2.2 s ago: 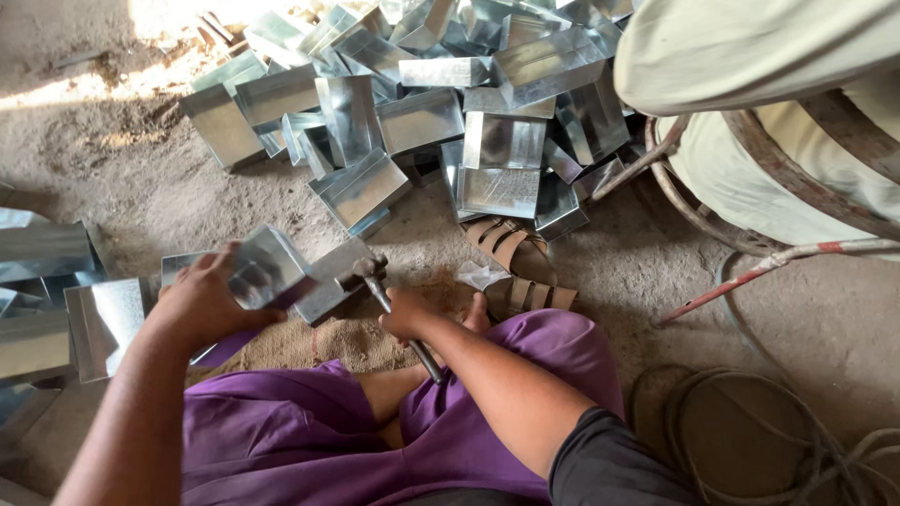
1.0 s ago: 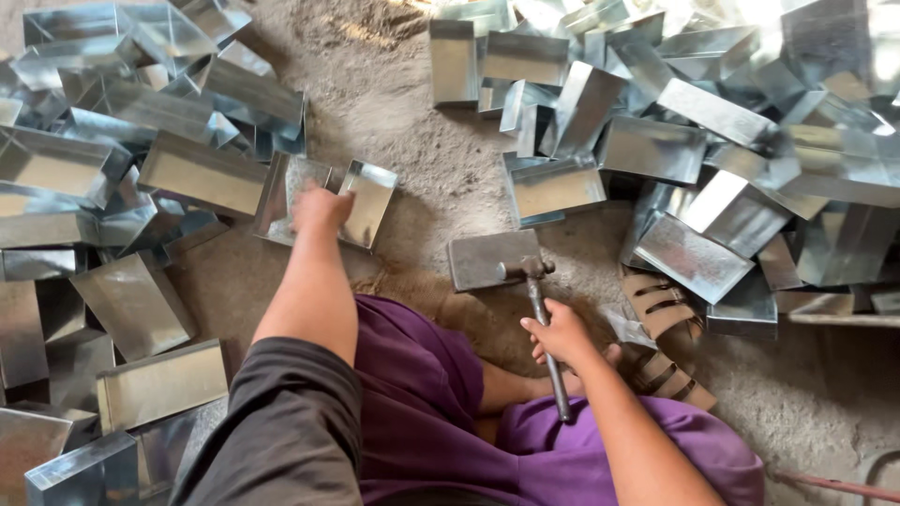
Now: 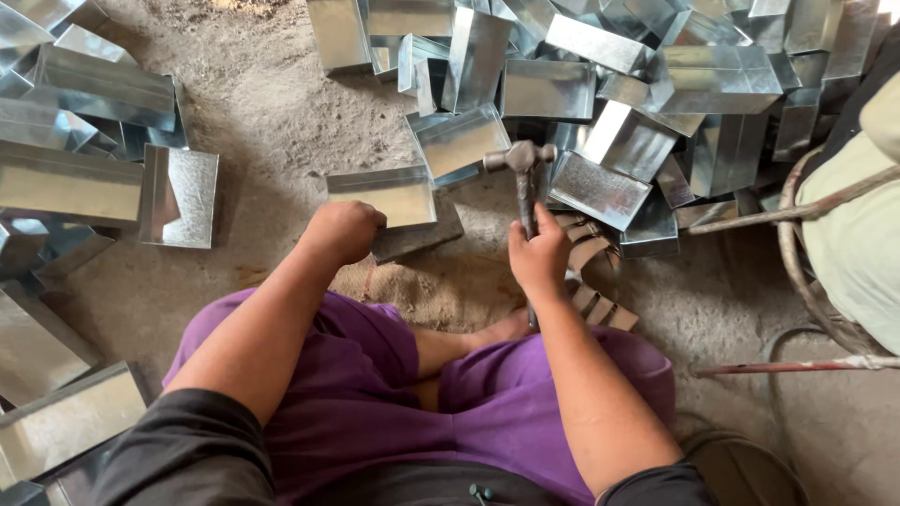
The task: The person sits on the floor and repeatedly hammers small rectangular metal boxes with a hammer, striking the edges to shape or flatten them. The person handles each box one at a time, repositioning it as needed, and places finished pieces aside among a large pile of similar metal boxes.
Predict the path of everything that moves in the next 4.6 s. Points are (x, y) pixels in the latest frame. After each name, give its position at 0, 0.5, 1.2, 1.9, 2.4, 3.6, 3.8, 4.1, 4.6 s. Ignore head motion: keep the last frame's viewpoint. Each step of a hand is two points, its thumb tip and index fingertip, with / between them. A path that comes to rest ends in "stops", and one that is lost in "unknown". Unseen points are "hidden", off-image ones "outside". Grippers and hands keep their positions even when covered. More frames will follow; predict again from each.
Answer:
ball-peen hammer: (526, 204) (535, 207) (478, 241) (473, 237) (497, 223) (702, 209) (433, 170) (423, 181) (530, 202)
rectangular sheet-metal box: (382, 201) (384, 214) (390, 218) (381, 245) (395, 235) (396, 222) (395, 223) (392, 222) (361, 224)
left hand: (366, 230)/(381, 225) (398, 255)/(382, 169) (395, 255)/(383, 174) (380, 225)/(354, 207) (405, 234)/(363, 179) (393, 214)/(384, 197) (390, 215)/(388, 204) (387, 214)/(384, 201) (383, 213)/(398, 207)
right hand: (516, 224)/(523, 216) (518, 230)/(532, 205) (484, 255)/(486, 228) (486, 251)/(487, 231) (496, 248)/(504, 226) (599, 234)/(655, 187) (428, 204)/(434, 196) (430, 220)/(441, 187) (521, 238)/(536, 216)

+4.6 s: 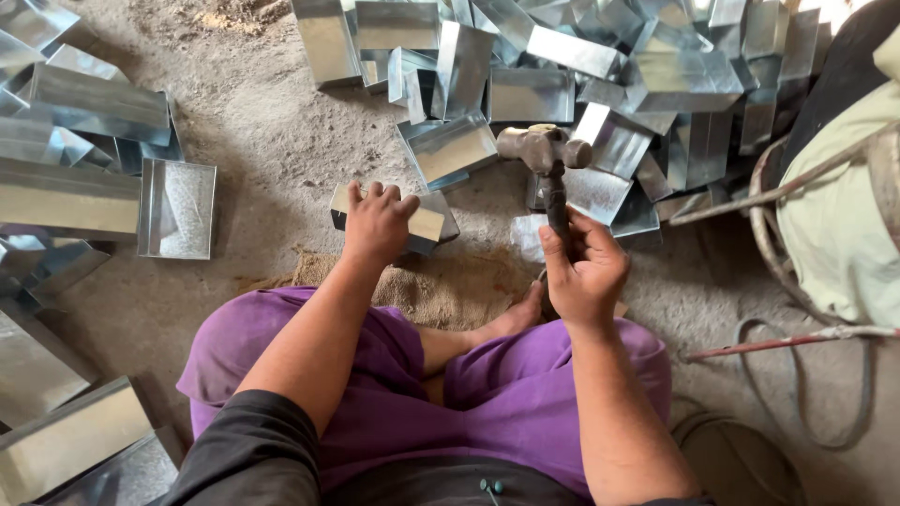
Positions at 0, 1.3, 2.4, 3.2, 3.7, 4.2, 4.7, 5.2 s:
ball-peen hammer: (553, 197) (505, 218) (523, 208) (575, 188) (445, 198) (511, 193) (488, 228) (505, 221)
rectangular sheet-metal box: (388, 219) (393, 221) (380, 215) (440, 217) (437, 216) (382, 216) (385, 215) (385, 227)
left hand: (397, 212)/(411, 206) (421, 231)/(403, 183) (386, 206)/(394, 201) (408, 211)/(410, 198) (412, 216)/(410, 196) (398, 208)/(402, 192) (402, 213)/(410, 206) (400, 274)/(385, 194)
right hand: (545, 231)/(558, 210) (503, 243)/(511, 231) (518, 238)/(532, 216) (559, 231)/(578, 205) (451, 221)/(458, 194) (509, 229)/(525, 199) (488, 246)/(500, 227) (501, 242)/(514, 229)

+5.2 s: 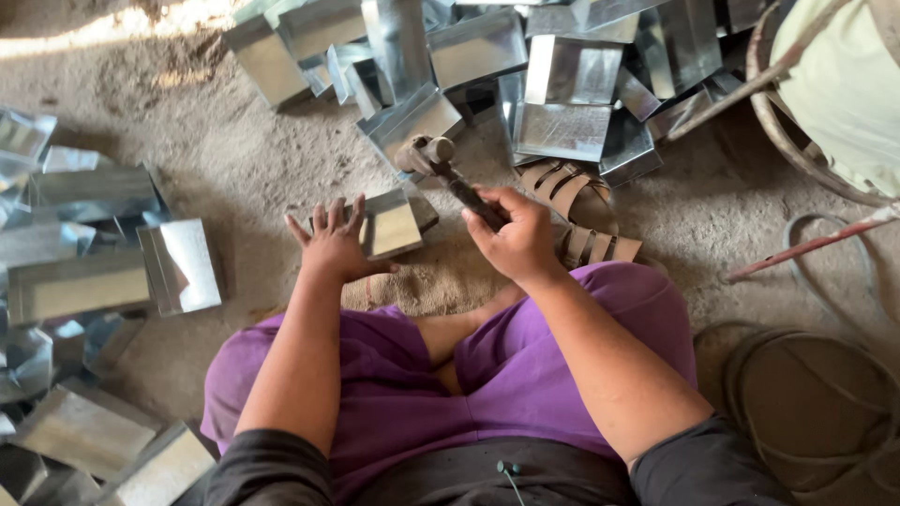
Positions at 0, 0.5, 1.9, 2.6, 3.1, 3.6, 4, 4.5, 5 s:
ball-peen hammer: (464, 191) (454, 223) (460, 196) (479, 198) (463, 196) (469, 209) (468, 224) (449, 267) (447, 276)
rectangular sheet-metal box: (368, 229) (369, 227) (353, 233) (352, 224) (366, 220) (368, 218) (364, 217) (375, 251) outside
left hand: (396, 270)/(359, 197) (385, 267)/(353, 196) (368, 271)/(336, 197) (377, 220)/(330, 194) (392, 248)/(334, 193) (398, 247)/(337, 191) (397, 242)/(335, 187) (378, 292)/(375, 239) (542, 50)/outside
right hand: (467, 213)/(476, 197) (463, 235)/(467, 220) (455, 217)/(462, 206) (472, 208)/(475, 201) (462, 213)/(467, 203) (462, 217)/(463, 211) (454, 223)/(455, 226) (463, 287)/(466, 288) (474, 294)/(478, 253)

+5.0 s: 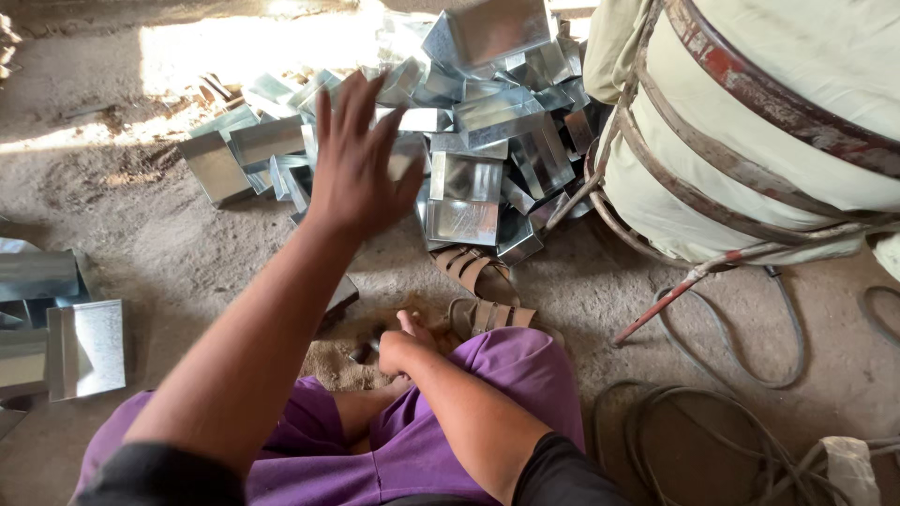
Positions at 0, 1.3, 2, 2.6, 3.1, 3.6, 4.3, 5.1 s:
ball-peen hammer: (374, 349) (413, 316) (399, 268) (378, 255) (369, 277) (384, 283) (402, 240) (332, 227)
rectangular sheet-metal box: hidden outside (246, 286) (272, 272) (275, 273) (285, 291) (257, 273) (282, 274)
left hand: (414, 159)/(398, 106) outside (313, 292)/(311, 290) (308, 321)/(290, 252) (310, 318)/(287, 253) (300, 286)/(285, 269) (300, 273)/(302, 261) (304, 274)/(301, 260)
right hand: (398, 364)/(405, 327) (403, 327)/(404, 317) (396, 284)/(403, 257) (380, 276)/(375, 249) (382, 296)/(377, 273) (394, 301)/(396, 277) (400, 263)/(407, 240) (341, 254)/(344, 227)

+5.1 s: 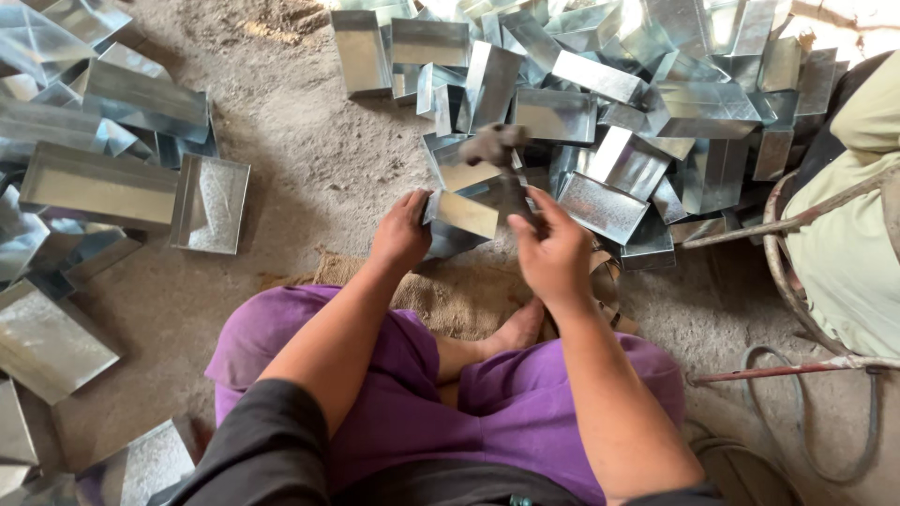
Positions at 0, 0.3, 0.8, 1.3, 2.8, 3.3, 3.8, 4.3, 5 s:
ball-peen hammer: (513, 186) (645, 178) (534, 211) (554, 202) (574, 211) (562, 213) (549, 219) (548, 217) (505, 234)
rectangular sheet-metal box: (458, 225) (403, 217) (410, 221) (461, 208) (415, 224) (417, 222) (420, 224) (418, 230) (414, 222)
left hand: (429, 212)/(430, 196) (416, 208)/(425, 202) (422, 215)/(431, 207) (424, 206)/(429, 187) (423, 214)/(434, 201) (442, 262)/(422, 188) (453, 226)/(423, 184) (397, 210)/(415, 200) (416, 216)/(423, 211)
right hand: (513, 219)/(525, 191) (615, 224)/(630, 210) (530, 239)/(543, 228) (550, 231)/(564, 212) (570, 243)/(581, 225) (560, 243)/(570, 225) (546, 247)/(556, 229) (545, 248)/(555, 229) (507, 250)/(516, 231)

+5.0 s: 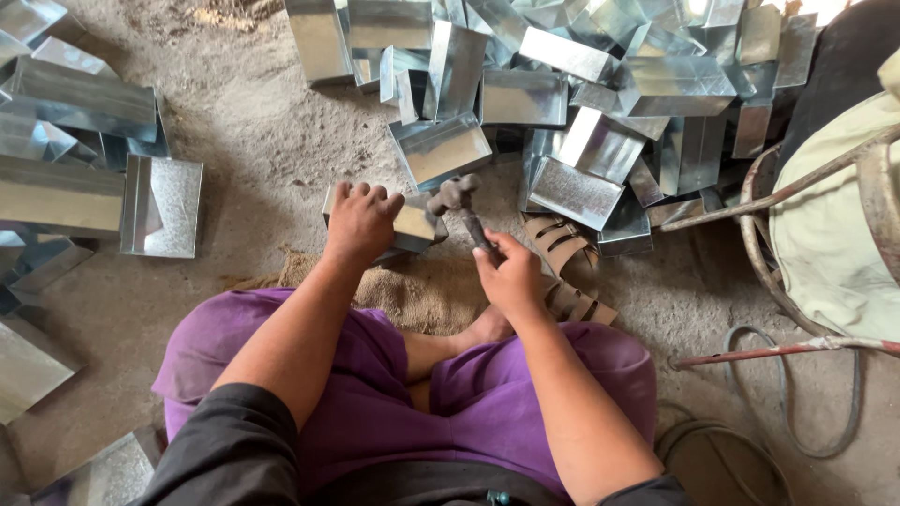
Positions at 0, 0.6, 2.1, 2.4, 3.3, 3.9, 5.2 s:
ball-peen hammer: (474, 228) (690, 171) (476, 219) (488, 216) (487, 224) (460, 222) (472, 227)
rectangular sheet-metal box: (382, 218) (424, 220) (376, 217) (383, 221) (374, 223) (359, 232) (358, 223)
left hand: (384, 211)/(392, 205) (399, 212)/(395, 199) (386, 211)/(403, 198) (401, 221)/(375, 171) (389, 262)/(366, 175) (362, 227)/(321, 195) (395, 254)/(357, 177)
right hand: (477, 245)/(485, 225) (623, 234)/(648, 217) (477, 243)/(485, 223) (491, 239)/(504, 220) (489, 243)/(497, 234) (463, 240)/(473, 220) (472, 248)/(481, 228)

